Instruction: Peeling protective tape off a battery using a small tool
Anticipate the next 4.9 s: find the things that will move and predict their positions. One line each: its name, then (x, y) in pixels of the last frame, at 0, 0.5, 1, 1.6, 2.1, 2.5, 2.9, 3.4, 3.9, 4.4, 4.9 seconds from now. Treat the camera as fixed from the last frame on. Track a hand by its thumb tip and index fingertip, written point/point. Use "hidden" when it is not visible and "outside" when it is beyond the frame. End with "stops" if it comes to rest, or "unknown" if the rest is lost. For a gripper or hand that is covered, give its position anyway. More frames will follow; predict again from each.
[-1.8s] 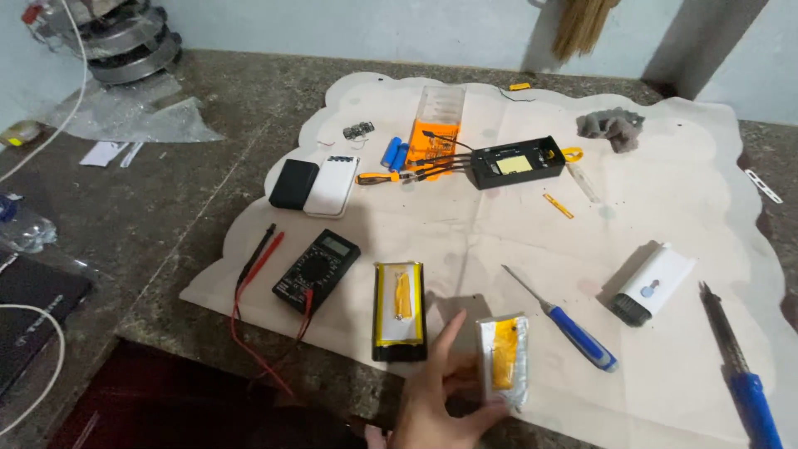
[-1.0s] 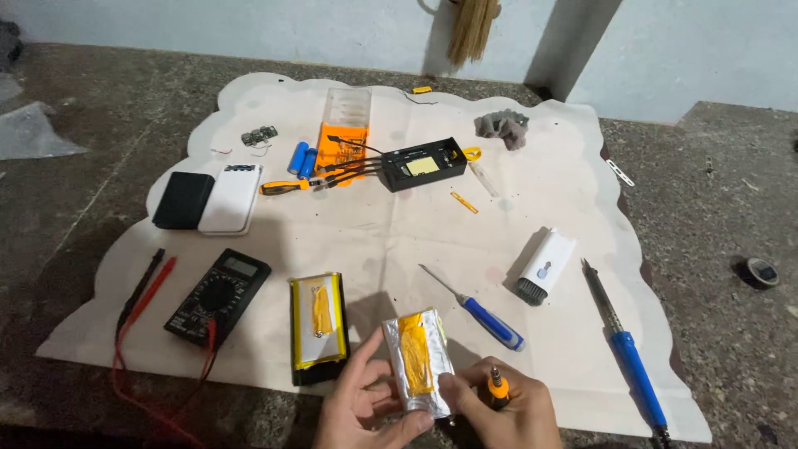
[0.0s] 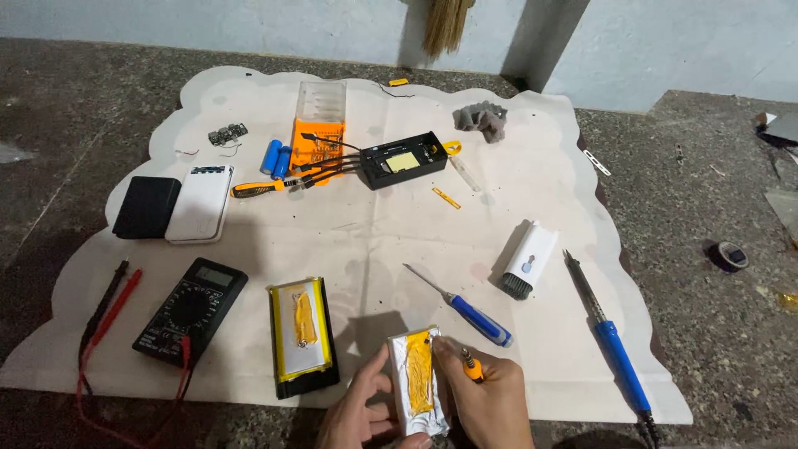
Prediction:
silver pouch battery with yellow tape: (419, 382) (405, 374) (397, 370) (401, 378) (405, 384) (408, 389) (395, 386) (395, 356) (390, 357) (408, 353) (398, 346)
small orange precision screwdriver: (473, 368) (460, 372) (462, 397) (486, 388) (466, 395) (478, 381) (488, 382) (480, 389) (466, 392) (470, 388) (473, 378)
left hand: (429, 435)/(387, 343) (420, 430)/(368, 340) (417, 423)/(367, 342) (421, 413)/(372, 336) (417, 411)/(384, 335) (420, 417)/(395, 339) (401, 418)/(394, 346) (400, 369)/(383, 341) (388, 359)/(392, 340) (400, 352)/(381, 303) (420, 387)/(346, 299)
right hand: (438, 347)/(454, 389) (424, 357)/(449, 389) (415, 405)/(442, 399) (441, 391)/(428, 383) (419, 399)/(428, 352) (442, 366)/(445, 381) (440, 373)/(434, 363) (428, 379)/(423, 359) (421, 375)/(414, 366) (434, 370)/(426, 368) (473, 389)/(469, 360)

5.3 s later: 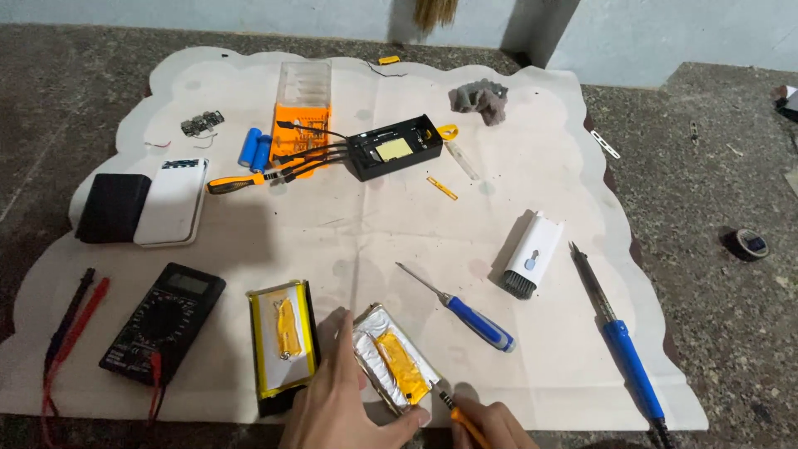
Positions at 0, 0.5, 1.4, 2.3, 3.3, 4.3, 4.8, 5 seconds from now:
small orange precision screwdriver: (461, 419) (456, 428) (458, 431) (447, 436) (445, 431) (443, 429) (454, 419) (444, 423)
left hand: (424, 414)/(342, 309) (418, 410)/(357, 302) (416, 413)/(358, 305) (415, 412)/(359, 305) (416, 411)/(363, 305) (420, 408)/(358, 303) stops
right hand: (455, 415)/(455, 397) (448, 419)/(446, 411) (452, 421)/(454, 411) (438, 433)/(450, 409) (439, 434)/(446, 404) (433, 430)/(439, 411) (439, 421)/(440, 393) (432, 423)/(433, 397)

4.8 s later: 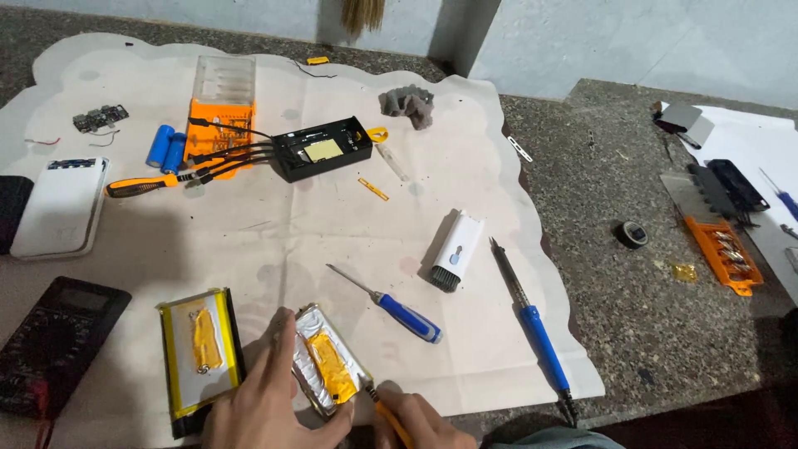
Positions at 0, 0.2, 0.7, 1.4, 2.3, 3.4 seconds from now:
silver pouch battery with yellow tape: (327, 359) (324, 360) (326, 359) (326, 360) (316, 348) (306, 342)
small orange precision screwdriver: (387, 415) (377, 420) (381, 417) (378, 419) (373, 396) (361, 412)
left hand: (351, 410)/(284, 308) (350, 409)/(284, 307) (351, 408)/(282, 309) (350, 403)/(284, 310) (348, 389)/(281, 321) (322, 390)/(290, 346)
right hand: (371, 419)/(372, 392) (365, 422)/(366, 396) (369, 413)/(370, 390) (375, 410)/(370, 393) (366, 414)/(366, 370) (361, 436)/(362, 394)

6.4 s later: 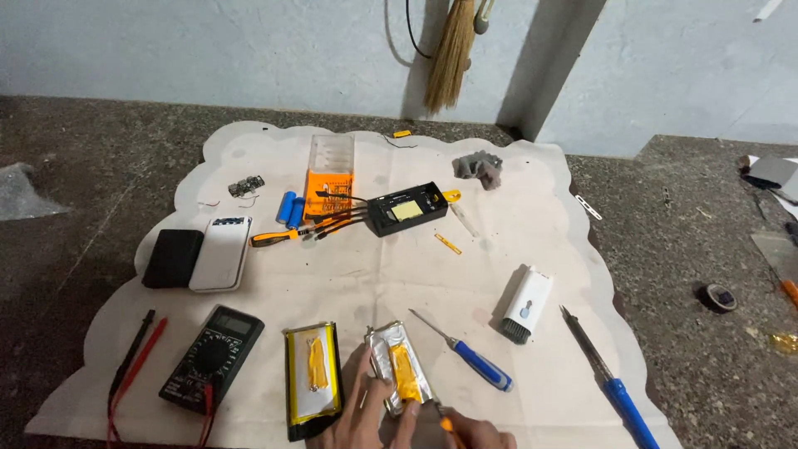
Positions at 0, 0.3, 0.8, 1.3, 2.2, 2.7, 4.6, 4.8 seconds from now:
left hand: (413, 397)/(395, 396) (413, 397)/(393, 380) (414, 395)/(394, 385) (414, 398)/(394, 395) (415, 400)/(396, 367) (415, 397)/(400, 364) unknown

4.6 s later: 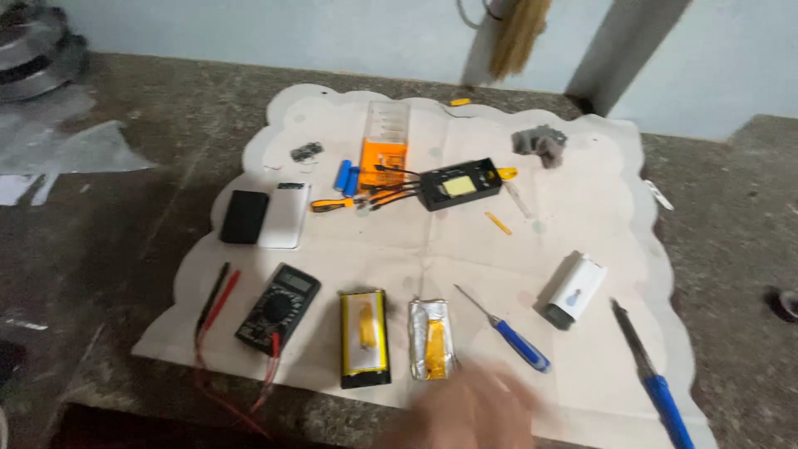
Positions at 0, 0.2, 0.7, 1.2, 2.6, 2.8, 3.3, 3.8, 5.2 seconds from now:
silver pouch battery with yellow tape: (431, 339) (431, 339) (456, 350) (453, 349) (452, 348) stops
small orange precision screwdriver: hidden (480, 398) (509, 402) (492, 400) (489, 402) (491, 403) (487, 395) (485, 395) (486, 386)
right hand: (464, 395)/(470, 373) (471, 396)/(481, 369) (501, 398)/(505, 386) (487, 398)/(489, 382) (489, 404)/(493, 390) (489, 402)/(497, 396) (483, 397)/(491, 385) (480, 399)/(487, 384) (475, 387)/(485, 373)

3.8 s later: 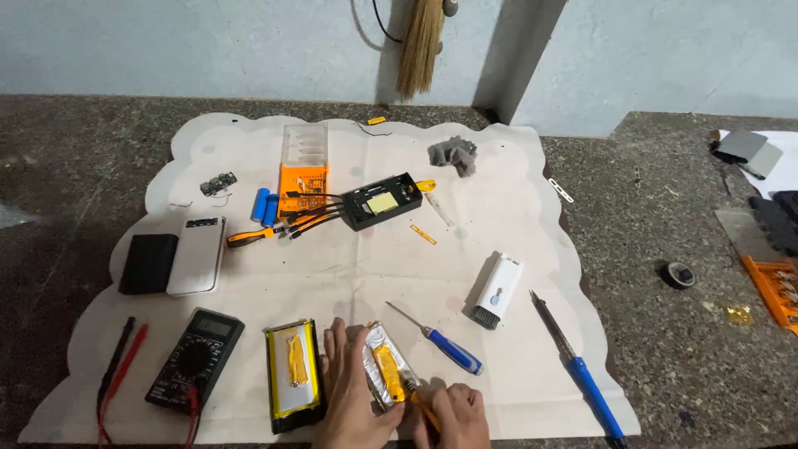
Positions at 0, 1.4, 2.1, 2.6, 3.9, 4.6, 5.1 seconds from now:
small orange precision screwdriver: (423, 408) (421, 398) (419, 395) (417, 390) (414, 383) stops
right hand: (418, 413)/(423, 396) (411, 402)/(418, 386) (411, 395)/(418, 380) (407, 392)/(415, 376) (405, 391)/(415, 369) (403, 386)/(406, 365) (404, 381)/(406, 356)

